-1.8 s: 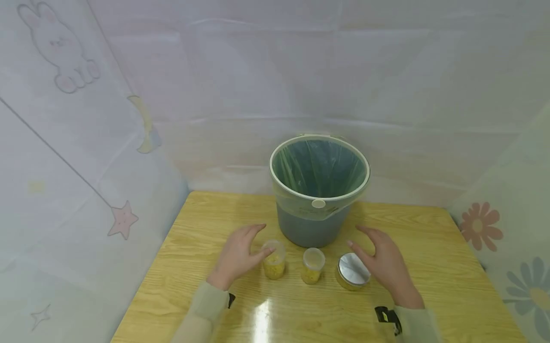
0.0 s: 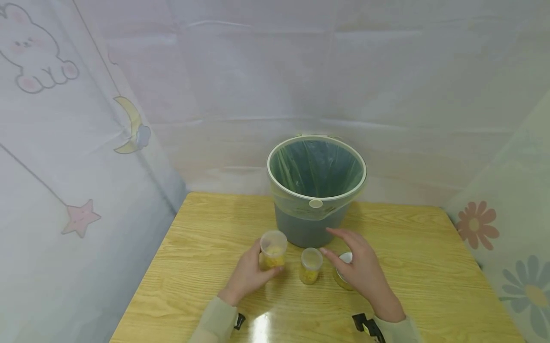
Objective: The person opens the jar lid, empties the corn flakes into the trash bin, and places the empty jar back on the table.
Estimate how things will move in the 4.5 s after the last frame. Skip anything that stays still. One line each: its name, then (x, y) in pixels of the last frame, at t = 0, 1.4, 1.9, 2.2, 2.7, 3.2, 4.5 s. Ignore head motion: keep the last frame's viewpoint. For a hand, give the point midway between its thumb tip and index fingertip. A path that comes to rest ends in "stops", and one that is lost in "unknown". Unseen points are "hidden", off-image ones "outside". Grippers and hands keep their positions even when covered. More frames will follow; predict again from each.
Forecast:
clear plastic jar of corn flakes: (274, 254) (302, 249) stops
translucent round plastic lid: (274, 242) (307, 233) (306, 237) stops
left hand: (283, 255) (315, 249) (318, 248) (318, 251) (318, 255) stops
right hand: (332, 242) (302, 235) (300, 238) (302, 238) stops

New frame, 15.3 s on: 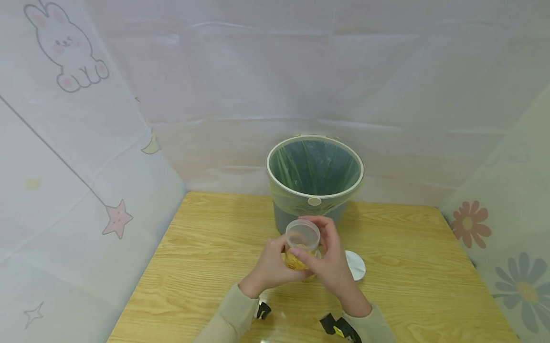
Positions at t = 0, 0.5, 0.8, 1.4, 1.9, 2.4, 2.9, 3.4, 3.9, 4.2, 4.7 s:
clear plastic jar of corn flakes: (299, 251) (299, 250) (299, 251) (299, 251) (295, 246) (292, 242) (284, 231) (277, 218) (268, 203) (267, 196) (265, 187)
translucent round plastic lid: (302, 235) (302, 234) (302, 236) (308, 230) (318, 232) (326, 233) (329, 232) (330, 231) (334, 233) (336, 235) (337, 239)
left hand: (317, 258) (316, 258) (317, 259) (317, 259) (313, 258) (307, 254) (300, 243) (292, 229) (281, 208) (278, 205) (275, 193)
right hand: (306, 236) (308, 232) (307, 238) (313, 231) (322, 233) (330, 234) (333, 232) (335, 233) (337, 235) (339, 236) (338, 239)

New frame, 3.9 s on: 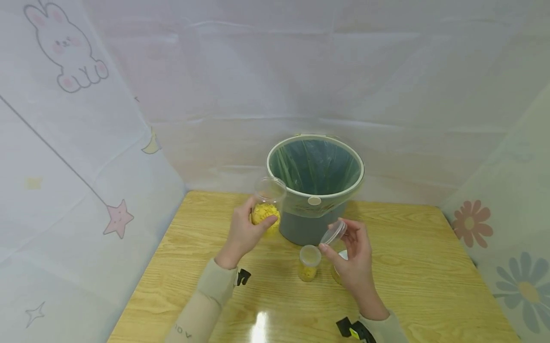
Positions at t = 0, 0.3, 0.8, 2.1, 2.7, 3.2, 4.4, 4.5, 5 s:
clear plastic jar of corn flakes: (268, 203) (267, 196) (265, 187) (263, 171) (266, 171) (267, 170) stops
translucent round plastic lid: (333, 232) (336, 235) (337, 239) (335, 244) (336, 245) stops
left hand: (280, 208) (278, 205) (275, 193) (270, 173) (270, 173) (270, 170) stops
right hand: (337, 234) (339, 236) (338, 239) (335, 242) (336, 243) stops

